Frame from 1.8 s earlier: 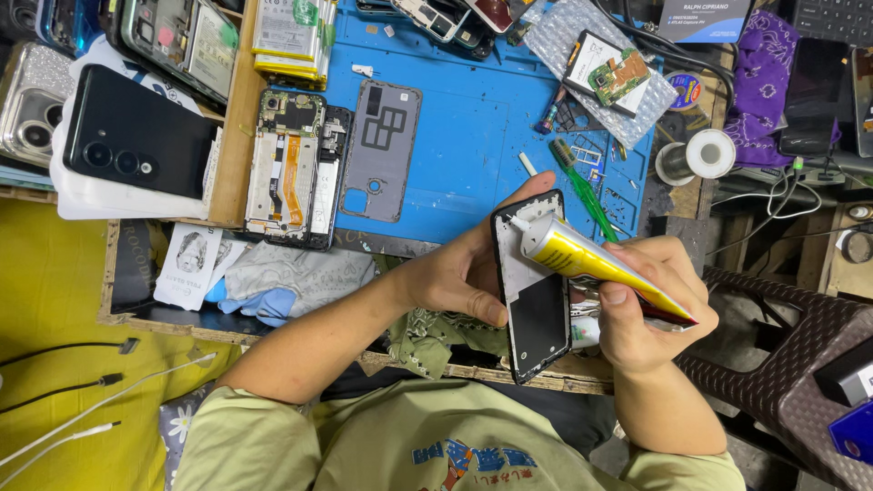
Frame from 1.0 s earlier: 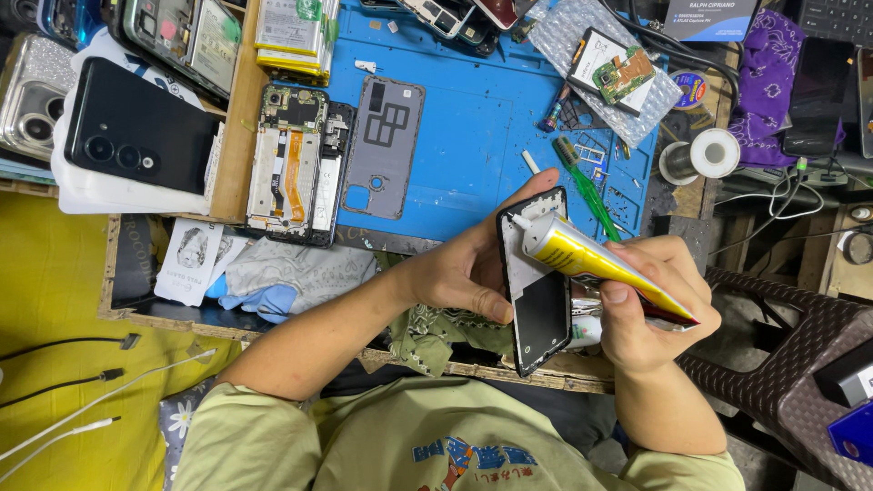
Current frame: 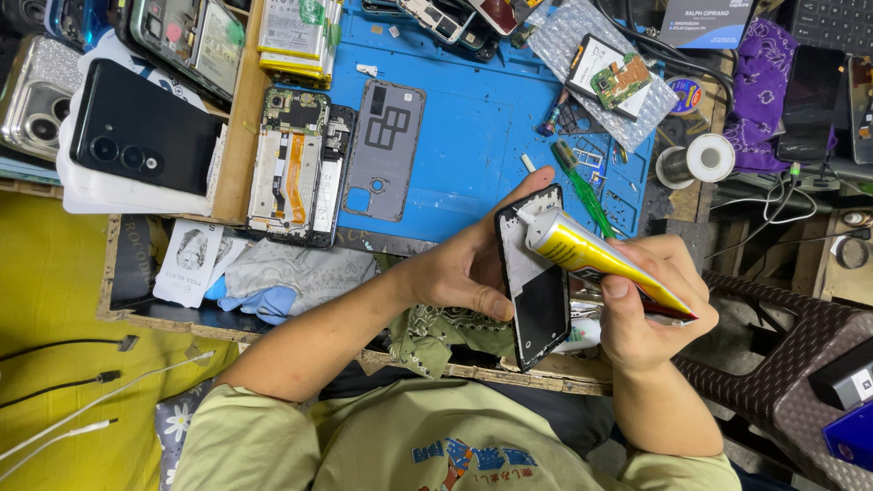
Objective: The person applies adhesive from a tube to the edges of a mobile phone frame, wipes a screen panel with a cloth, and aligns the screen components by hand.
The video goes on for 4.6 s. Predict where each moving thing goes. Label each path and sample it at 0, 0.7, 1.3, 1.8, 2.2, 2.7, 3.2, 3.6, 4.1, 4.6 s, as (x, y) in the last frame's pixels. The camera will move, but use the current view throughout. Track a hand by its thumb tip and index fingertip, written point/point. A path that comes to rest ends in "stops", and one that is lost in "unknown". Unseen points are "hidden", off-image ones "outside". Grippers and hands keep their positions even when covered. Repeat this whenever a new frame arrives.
black and silver phone frame: (533, 278) (533, 277) (531, 274) (531, 272) (531, 270) (530, 268) stops
yellow T-7000 glue tube: (604, 263) (607, 259) (612, 255) (615, 252) (618, 247) (621, 243) (622, 240) (624, 239) (627, 236) (632, 237)
left hand: (511, 316)/(542, 180) (510, 316)/(541, 176) (511, 314)/(541, 174) (507, 314)/(543, 169) (507, 315)/(542, 166) (507, 310)/(542, 163) (503, 310)/(540, 160) (503, 308)/(538, 162) (507, 307)/(536, 160) (509, 307)/(535, 155)
right hand: (610, 276)/(625, 247) (612, 270)/(624, 240) (618, 265)/(622, 238) (623, 262)/(625, 237) (626, 259)/(628, 234) (632, 258)/(638, 229) (631, 252)/(634, 229) (633, 252)/(636, 229) (635, 250)/(640, 224) (643, 251)/(644, 230)

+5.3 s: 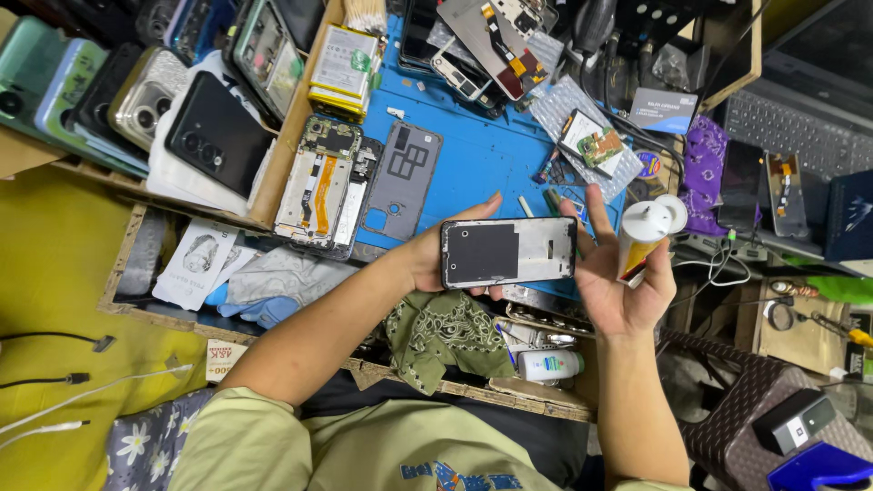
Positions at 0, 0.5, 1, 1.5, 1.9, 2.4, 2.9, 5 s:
black and silver phone frame: (507, 252) (518, 239) (521, 230) (528, 205) (533, 210) (474, 179) (470, 185) hidden
yellow T-7000 glue tube: (638, 241) (646, 236) (643, 231) (648, 234) (629, 256) (556, 263) (536, 269) (544, 266)
small white glue cap: (396, 112) (396, 112) (396, 112) (396, 112) (396, 112) (396, 112) (396, 112) (431, 112)
left hand: (492, 195)/(538, 246) (473, 173)/(521, 226) (445, 151)/(514, 186) (441, 150)/(495, 173) (467, 186)/(512, 176) (405, 167)/(453, 147) (401, 174)/(449, 152) (417, 125)/(422, 109)
right hand: (672, 242)/(643, 209) (676, 241)/(652, 203) (673, 238)/(644, 202) (683, 242)/(645, 202) (663, 265)/(625, 226) (594, 286)/(594, 267) (555, 295)/(578, 266) outside

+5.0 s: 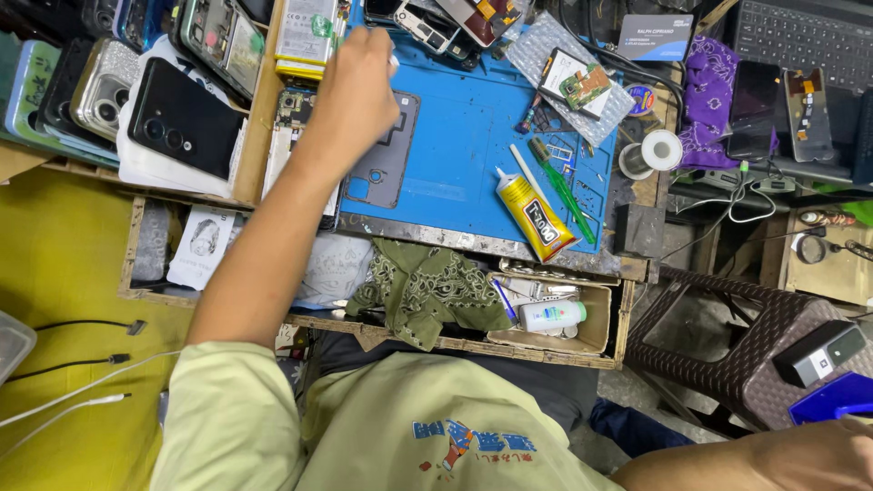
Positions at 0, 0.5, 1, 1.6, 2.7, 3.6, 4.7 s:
yellow T-7000 glue tube: (535, 218) (535, 218) (535, 218) (512, 206) (495, 217) (486, 216) (479, 205)
small white glue cap: (393, 63) (462, 154) (448, 159) (435, 158) (439, 176) (435, 183) (449, 191)
left hand: (380, 78)/(381, 59) (471, 160)/(465, 158) (459, 166)/(458, 161) (451, 165)/(450, 151) (454, 172)/(456, 173) (458, 175)/(452, 184) (470, 189)/(449, 201)

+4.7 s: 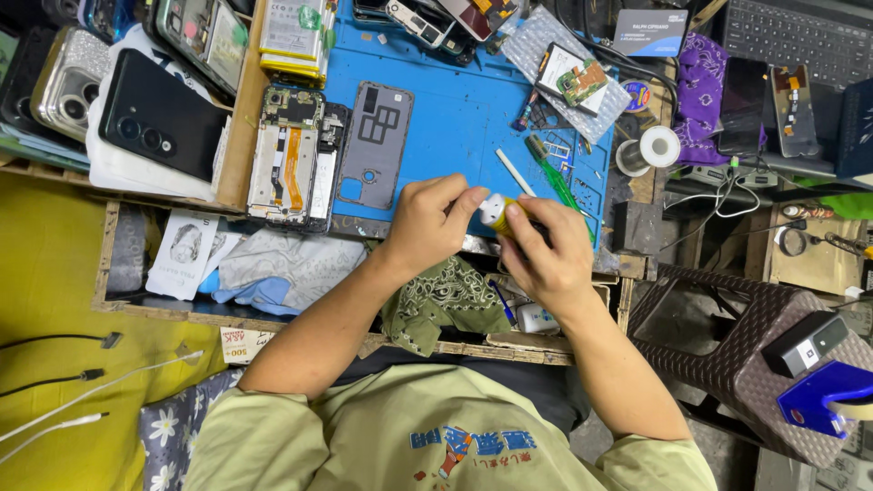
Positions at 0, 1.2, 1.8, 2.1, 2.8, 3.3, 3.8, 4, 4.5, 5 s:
yellow T-7000 glue tube: (507, 218) outside outside stops
small white glue cap: (480, 205) (325, 21) outside stops
green patterned bandana: (439, 303) (439, 303) (408, 296) (446, 316) (482, 322) (417, 266) (464, 316) (462, 285) (439, 296) (411, 302)
screen panel with orange flex cable: (480, 14) (480, 14) (480, 14) (480, 14) (480, 14) (480, 14) (480, 14) (480, 14) (480, 14) outside
left hand: (483, 194)/(461, 206) (325, 22)/(322, 30) (394, 303)/(369, 278) (448, 405)/(457, 392) (473, 377)/(486, 315) (352, 275)/(408, 261) (477, 306)/(483, 275) (434, 255)/(458, 221) (431, 254)/(430, 236) (430, 276)/(430, 227)
right hand: (507, 232)/(513, 203) (537, 246)/(557, 207) (450, 308)/(446, 279) (500, 300)/(481, 281) (517, 384)/(502, 317) (432, 394)/(412, 312) (488, 316)/(498, 230) (464, 351)/(485, 278) (465, 318)/(465, 251) outside

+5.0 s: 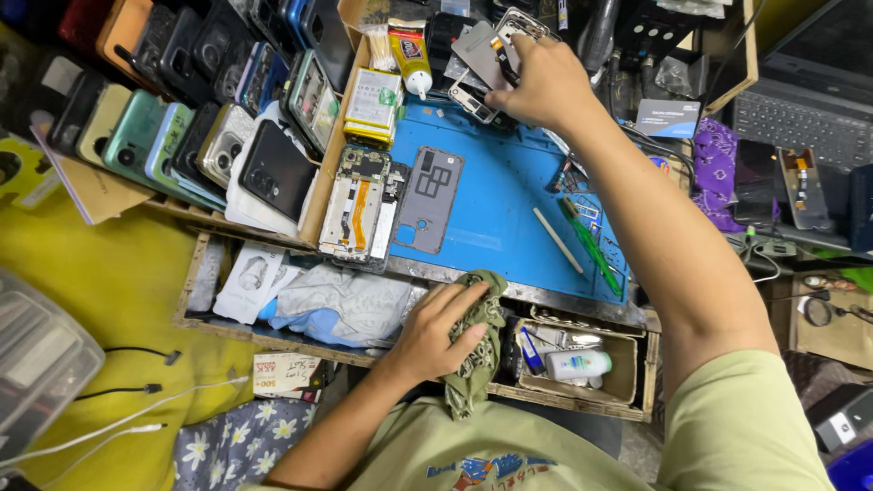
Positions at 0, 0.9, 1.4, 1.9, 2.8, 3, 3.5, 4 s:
screen panel with orange flex cable: (488, 55) (553, 174) (567, 224) (560, 271) (561, 278) (562, 280) (542, 239) (541, 236)
left hand: (481, 325)/(482, 284) (502, 262)/(489, 219) (530, 228)/(561, 196) (516, 264)/(576, 266) (535, 278)/(572, 276) (541, 281)/(574, 274) (480, 219)/(556, 218) (480, 217)/(556, 216)
right hand: (493, 101)/(519, 44) (535, 225)/(565, 152) (548, 269)/(590, 209) (592, 253)/(591, 232) (585, 248)/(593, 249) (590, 253)/(595, 253) (622, 233)/(625, 228) (674, 239)/(670, 237)

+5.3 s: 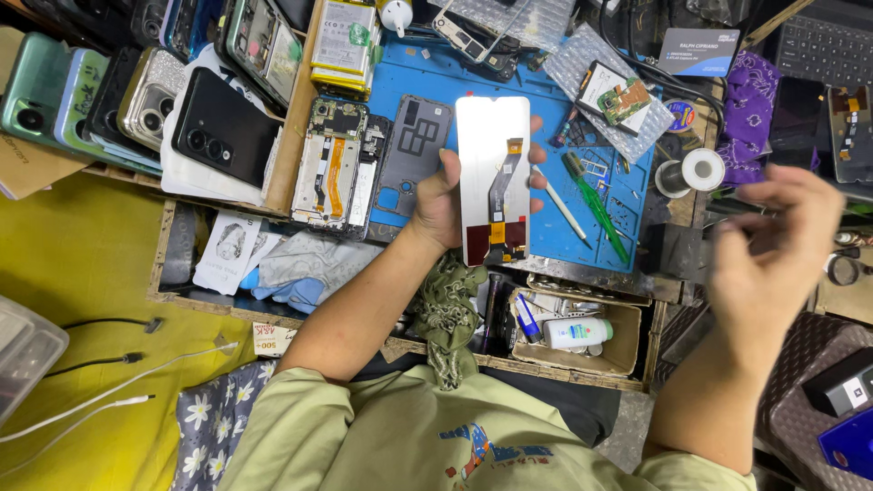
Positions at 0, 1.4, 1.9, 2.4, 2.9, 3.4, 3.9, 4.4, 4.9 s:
screen panel with orange flex cable: (494, 180) (474, 153) (529, 190) (558, 180) (466, 112) (502, 137) (502, 137) (502, 133) (496, 124)
white pen-shaped craft knife: (563, 207) (563, 207) (563, 207) (563, 207) (563, 207) (556, 201) (640, 181) (639, 235) (568, 243)
left hand: (436, 157)/(534, 128) (426, 143)/(488, 103) (513, 243)/(533, 130) (536, 251)/(559, 163) (424, 151)/(502, 100) (435, 165)/(516, 151) (446, 166)/(520, 146) (485, 229)/(528, 174) (482, 218)/(522, 154)
right hand: (737, 222)/(752, 204) (503, 259)/(565, 171) (491, 261)/(581, 172) (512, 253)/(611, 175) (667, 195)/(675, 161) (571, 227)/(583, 223) (615, 204)/(610, 209) (623, 235)/(619, 228) (536, 243)/(531, 226)

